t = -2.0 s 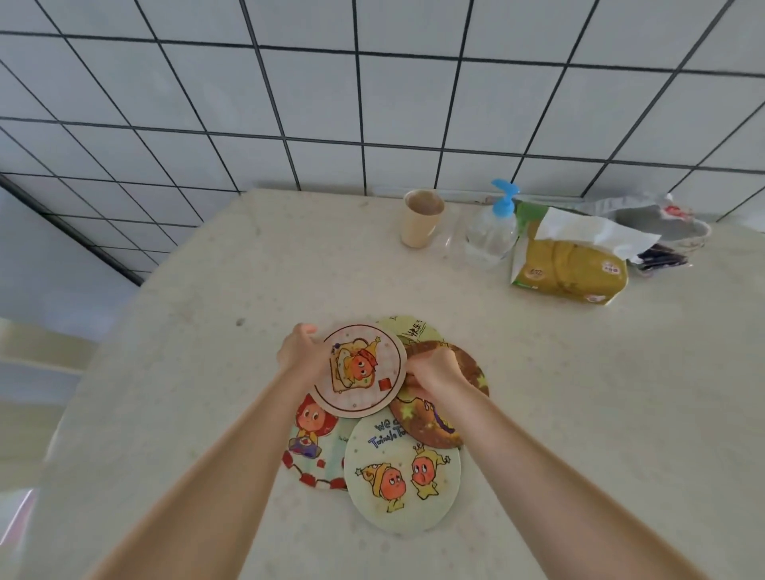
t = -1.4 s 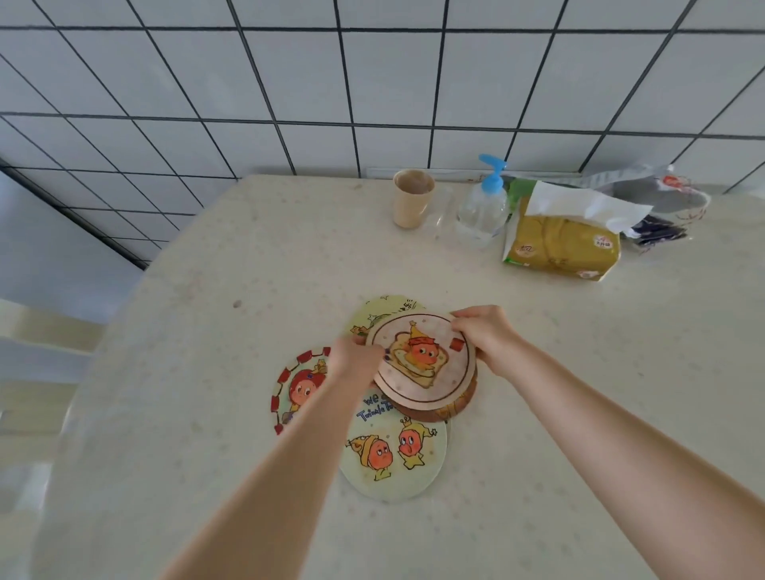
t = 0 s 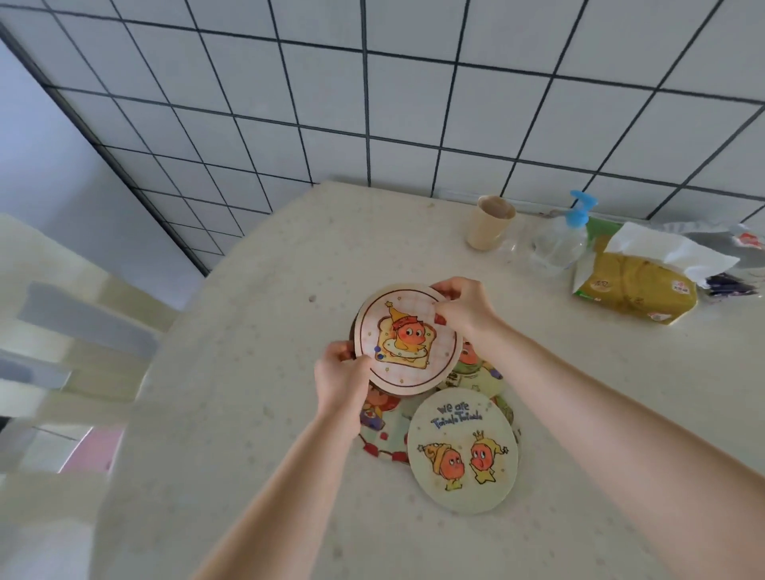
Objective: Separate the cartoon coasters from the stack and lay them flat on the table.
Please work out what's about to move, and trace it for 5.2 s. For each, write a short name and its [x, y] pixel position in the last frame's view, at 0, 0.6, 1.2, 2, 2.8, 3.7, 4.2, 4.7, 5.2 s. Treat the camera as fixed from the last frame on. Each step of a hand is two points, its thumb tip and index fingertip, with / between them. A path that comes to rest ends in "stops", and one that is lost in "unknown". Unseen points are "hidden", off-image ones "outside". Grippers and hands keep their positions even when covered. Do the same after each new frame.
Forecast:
pink toast cartoon coaster: [408, 338] [309, 319] [308, 317] [246, 502] [233, 505] stops
brown cartoon coaster: [402, 344] [305, 326] stops
"We are Twinkle Twinkle" coaster: [463, 450] [463, 450] [463, 450] [463, 450] [463, 450] [474, 381] [467, 357] [476, 357] [452, 497]
green-hooded character coaster: [471, 362] [471, 362] [471, 362] [471, 362] [471, 362] [471, 362] [464, 355] [458, 347] [418, 473]
left hand: [365, 365]/[366, 349] [269, 330]/[268, 328] [266, 337]/[267, 337] [185, 519]/[188, 515] [331, 431]/[333, 407] [420, 371]/[421, 364] [420, 353]/[421, 335] [441, 349]/[439, 327] [395, 494]/[393, 464]
right hand: [440, 309]/[427, 289] [340, 284]/[335, 269] [337, 276]/[328, 268] [288, 451]/[281, 436] [424, 420]/[412, 411] [505, 345]/[504, 352] [506, 345]/[495, 328] [506, 344]/[503, 331] [500, 471]/[500, 463]

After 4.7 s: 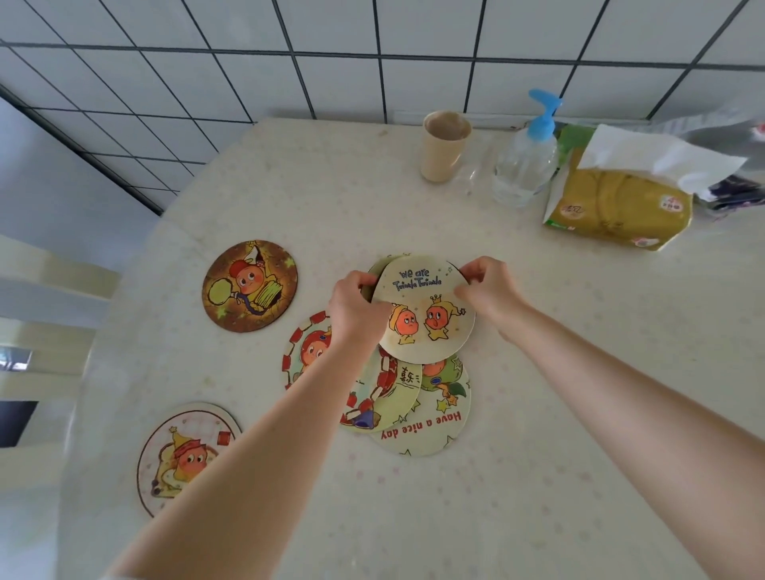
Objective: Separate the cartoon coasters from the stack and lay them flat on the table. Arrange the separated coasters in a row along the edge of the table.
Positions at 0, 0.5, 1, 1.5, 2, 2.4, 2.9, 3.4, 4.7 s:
"We are Twinkle Twinkle" coaster: [423, 309] [378, 461] outside outside outside outside outside outside outside
green-hooded character coaster: [406, 299] [359, 436] outside outside outside stops
yellow-green coaster with red apple character: [400, 395] [400, 395] [400, 395] [400, 395] [400, 395] [400, 395] [400, 395] [400, 395] [366, 386]
left hand: [383, 304]/[381, 279] [322, 462]/[321, 431] outside outside outside outside outside outside [288, 365]/[285, 341]
right hand: [462, 291]/[457, 277] [432, 435]/[425, 429] outside outside/[320, 570] outside/[326, 569] outside outside outside [397, 374]/[402, 365]

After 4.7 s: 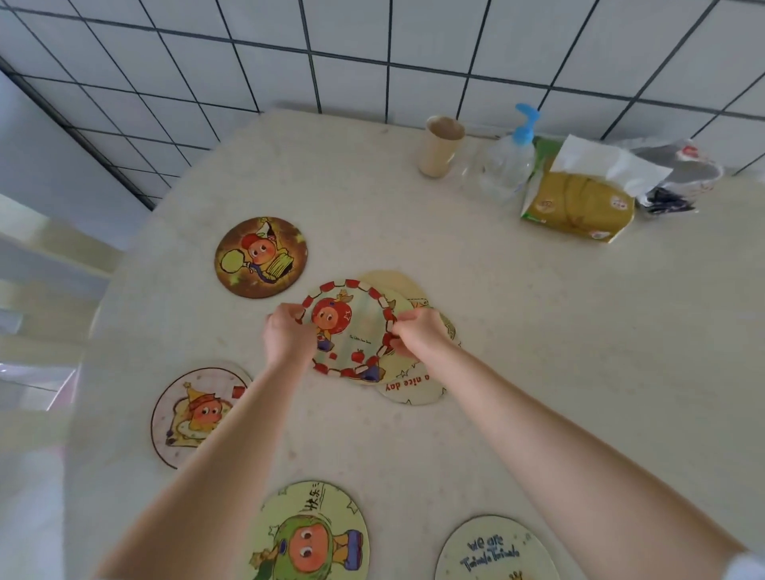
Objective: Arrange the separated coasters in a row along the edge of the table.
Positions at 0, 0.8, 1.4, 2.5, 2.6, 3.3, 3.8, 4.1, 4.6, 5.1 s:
red-and-white bordered coaster: [347, 328] [375, 339] [372, 335] outside outside outside outside outside outside outside
yellow-green coaster with red apple character: [371, 347] [372, 345] [373, 343] outside outside outside stops
left hand: [302, 326]/[297, 306] [340, 332]/[329, 333] [349, 330]/[345, 329] outside outside outside outside outside outside [502, 474]/[504, 466]
right hand: [401, 333]/[403, 328] [423, 335]/[416, 340] [413, 331]/[408, 325] outside outside outside outside outside outside [611, 437]/[595, 430]

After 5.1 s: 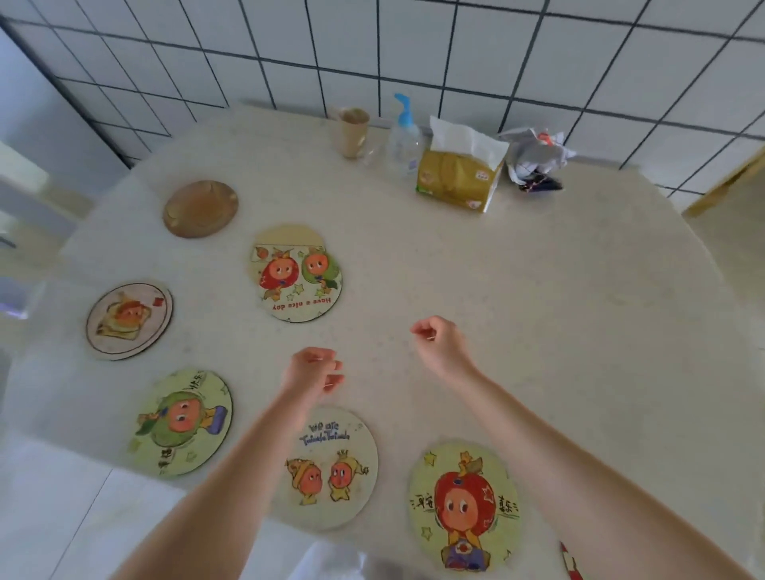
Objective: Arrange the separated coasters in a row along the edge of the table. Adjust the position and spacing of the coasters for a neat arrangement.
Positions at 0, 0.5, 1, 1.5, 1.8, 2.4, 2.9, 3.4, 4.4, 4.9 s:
"Have a nice day" coaster: [300, 285] [294, 281] [282, 257] [279, 254] [283, 261] [338, 302] [493, 372] [638, 409] [656, 337] [640, 280]
tan "Little Stars Gathering" coaster: [287, 248] [287, 248] [278, 246] [281, 254] [284, 259] [337, 302] [480, 367] [617, 403] [643, 396] [643, 396]
left hand: [332, 362]/[336, 356] [259, 284]/[253, 274] [253, 256]/[253, 254] [248, 256]/[248, 250] [255, 261]/[257, 258] [302, 298]/[308, 293] [453, 372]/[462, 368] [594, 405]/[606, 403] [614, 335]/[626, 330] [605, 276]/[612, 270]
right hand: [420, 337]/[412, 334] [332, 271]/[336, 261] [309, 235]/[303, 237] [301, 242]/[306, 229] [300, 247]/[304, 237] [366, 289]/[365, 282] [530, 355]/[529, 350] [679, 390]/[679, 384] [694, 317]/[686, 317] [671, 261]/[668, 254]

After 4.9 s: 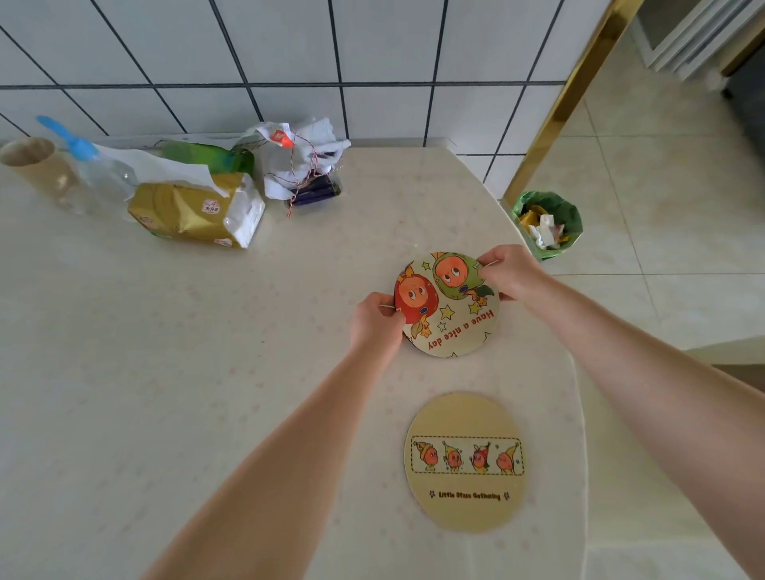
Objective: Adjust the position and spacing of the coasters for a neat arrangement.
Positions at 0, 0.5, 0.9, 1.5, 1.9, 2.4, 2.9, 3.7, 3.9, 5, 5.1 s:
"Have a nice day" coaster: [446, 304] [445, 304] [440, 290] [441, 304] [440, 305] [451, 304] [465, 265] [451, 290] stops
tan "Little Stars Gathering" coaster: [466, 460] [466, 460] [466, 460] [466, 460] [471, 461] [471, 461] [471, 461] [471, 461] [471, 461] [446, 462] [444, 459]
left hand: [401, 312]/[403, 305] [397, 305]/[398, 294] [392, 340]/[399, 320] [438, 447]/[427, 392] [434, 390]/[417, 361] [440, 346]/[439, 336] [443, 304]/[435, 296] [410, 287]/[402, 270] [413, 298]/[394, 271] [394, 461]/[391, 461] [391, 462]/[389, 460]
right hand: [479, 269]/[472, 264] [479, 275]/[475, 266] [482, 285]/[481, 259] [460, 308]/[428, 266] [448, 283]/[395, 266] [410, 275]/[401, 274] [491, 222]/[490, 218] [490, 315]/[492, 316] [496, 323]/[493, 319] [512, 450]/[499, 430] [510, 450]/[497, 430]

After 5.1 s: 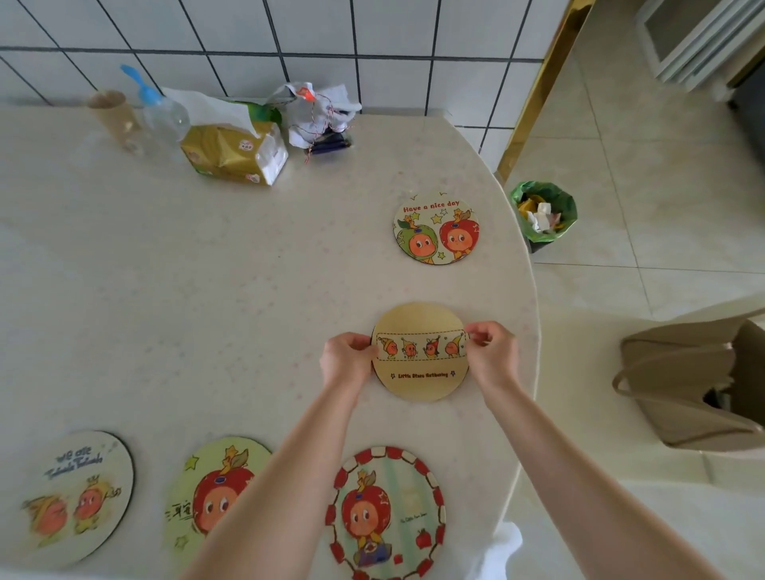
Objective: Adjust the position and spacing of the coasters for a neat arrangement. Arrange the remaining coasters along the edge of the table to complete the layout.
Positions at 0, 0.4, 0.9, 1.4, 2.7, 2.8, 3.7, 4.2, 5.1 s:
"We are Twinkle Twinkle" coaster: [69, 499] [69, 499] [69, 499] [69, 499] [69, 499] [69, 499] [94, 489] [90, 492] [63, 477]
red-and-white bordered coaster: [385, 514] [385, 514] [385, 514] [393, 497] [367, 505] [357, 512] stops
left hand: [376, 345]/[374, 341] [321, 419]/[327, 405] [227, 562]/[199, 532] [192, 565]/[186, 552] [142, 553]/[151, 529] [124, 563]/[137, 531] outside outside outside
right hand: [474, 344]/[465, 329] [456, 426]/[449, 416] [441, 494]/[438, 478] [436, 527]/[437, 497] [416, 535]/[420, 503] [380, 520]/[388, 483] [107, 503]/[134, 473] [102, 519]/[122, 489] [77, 512]/[81, 476]

